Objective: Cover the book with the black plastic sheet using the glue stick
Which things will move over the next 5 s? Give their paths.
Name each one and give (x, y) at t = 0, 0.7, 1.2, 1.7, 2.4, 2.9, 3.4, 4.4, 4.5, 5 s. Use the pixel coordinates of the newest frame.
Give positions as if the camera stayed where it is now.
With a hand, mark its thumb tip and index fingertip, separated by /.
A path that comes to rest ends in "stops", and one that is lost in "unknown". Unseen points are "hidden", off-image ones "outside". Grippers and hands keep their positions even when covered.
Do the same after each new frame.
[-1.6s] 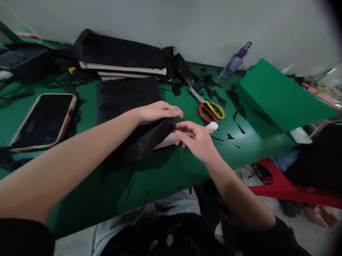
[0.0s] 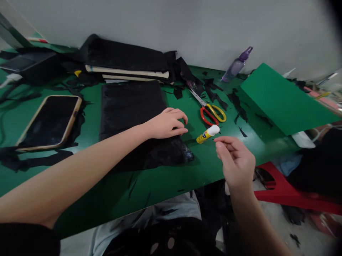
black plastic sheet: (139, 119) (138, 126) (137, 123) (139, 127) (139, 126) (139, 126) (136, 119) (134, 116) stops
yellow glue stick: (208, 134) (206, 129) (194, 108) stops
left hand: (187, 132)/(180, 135) (170, 120)/(174, 122) (169, 119)/(173, 123) (159, 111)/(169, 104) (169, 120)/(173, 113) (168, 120)/(173, 113) (175, 126)/(180, 130) (175, 133)/(176, 133) stops
right hand: (216, 144)/(213, 142) (196, 137)/(198, 132) (185, 116)/(192, 107) (176, 117)/(174, 116) (169, 121)/(175, 127) (171, 135)/(190, 132) (172, 135)/(188, 136) (177, 150)/(195, 151) (177, 149)/(195, 152) (179, 155)/(196, 159)

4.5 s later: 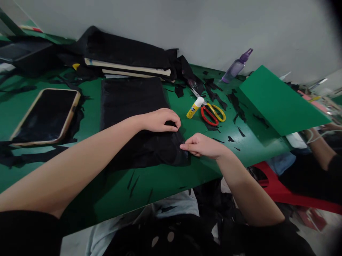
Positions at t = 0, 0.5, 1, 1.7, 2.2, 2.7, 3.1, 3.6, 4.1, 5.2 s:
left hand: (178, 131)/(178, 131) (178, 131)/(178, 131) (178, 131)/(178, 131) (178, 132)/(185, 127) (179, 135)/(185, 128) (179, 135)/(187, 127) (179, 126)/(181, 129) (173, 123)/(178, 128) (173, 127)/(179, 128) (178, 129)/(183, 129)
right hand: (180, 147)/(197, 150) (183, 153)/(198, 157) (184, 157)/(181, 168) (179, 144)/(184, 146) (179, 147)/(181, 150) (180, 151)/(183, 154) (181, 150)/(183, 152) (182, 149)/(182, 150) (179, 128)/(183, 129) (178, 146)/(183, 148)

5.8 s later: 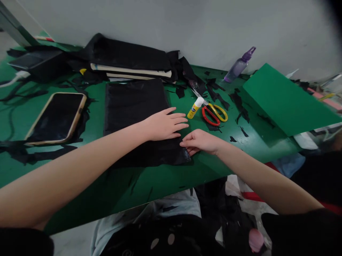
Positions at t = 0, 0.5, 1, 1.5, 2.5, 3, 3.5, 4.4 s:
left hand: (180, 136)/(187, 129) (177, 130)/(182, 135) (173, 128)/(186, 131) (172, 129)/(182, 132) (180, 127)/(179, 135) (180, 127)/(179, 134) (179, 126)/(178, 132) (177, 120)/(175, 124)
right hand: (178, 145)/(188, 148) (179, 146)/(186, 148) (182, 146)/(185, 148) (181, 146)/(185, 148) (180, 146)/(191, 147) (182, 134)/(186, 139) (180, 139)/(181, 137) (178, 135)/(178, 125)

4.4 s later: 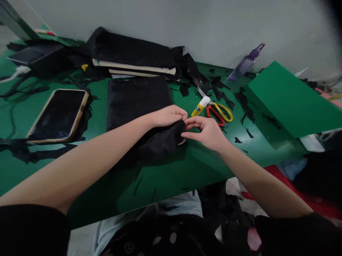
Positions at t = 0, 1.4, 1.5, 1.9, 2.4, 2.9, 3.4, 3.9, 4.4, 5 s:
left hand: (182, 121)/(179, 124) (181, 120)/(181, 125) (181, 120)/(182, 123) (180, 118)/(180, 119) (182, 120)/(179, 123) (185, 123)/(184, 127) (177, 116)/(186, 107) (142, 141)/(148, 129) (148, 149)/(149, 134) (140, 148)/(145, 146)
right hand: (183, 136)/(183, 126) (186, 137)/(184, 134) (185, 134)/(183, 132) (182, 127)/(179, 129) (183, 125)/(191, 129) (187, 132)/(182, 126) (182, 128)/(176, 127) (182, 123)/(177, 122) (186, 135)/(178, 134) (187, 137)/(178, 134)

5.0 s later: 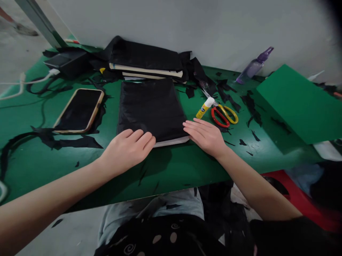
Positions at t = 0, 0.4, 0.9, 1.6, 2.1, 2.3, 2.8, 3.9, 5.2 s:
left hand: (146, 142)/(151, 141) (132, 145)/(144, 143) (137, 154)/(145, 144) (146, 145)/(156, 143) (146, 140)/(156, 137) (144, 142)/(157, 139) (138, 145)/(148, 146) (184, 136)/(177, 134) (180, 136)/(177, 137)
right hand: (190, 135)/(182, 132) (193, 137)/(182, 135) (206, 127)/(201, 117) (201, 115)/(195, 110) (184, 137)/(183, 129) (186, 136)/(181, 132) (188, 132)/(186, 131) (193, 131)/(192, 134) (190, 137)/(187, 136)

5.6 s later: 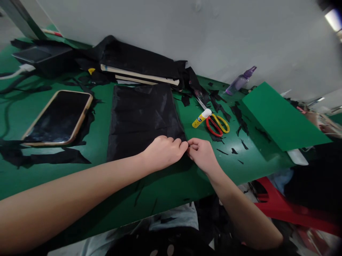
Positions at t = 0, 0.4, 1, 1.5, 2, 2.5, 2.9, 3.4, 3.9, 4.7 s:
left hand: (179, 149)/(178, 150) (180, 148)/(178, 148) (179, 147)/(184, 143) (184, 150)/(178, 143) (184, 147)/(180, 145) (183, 145)/(182, 150) (183, 145)/(183, 150) (186, 146)/(189, 147) (189, 145)/(187, 148) (186, 160)/(187, 153)
right hand: (189, 150)/(186, 149) (186, 150)/(187, 151) (184, 149)/(185, 149) (184, 155)/(184, 153) (189, 139)/(190, 140) (176, 120)/(180, 120) (176, 119)/(179, 117) (174, 114)/(177, 119) (176, 115)/(179, 117) (171, 99)/(172, 108)

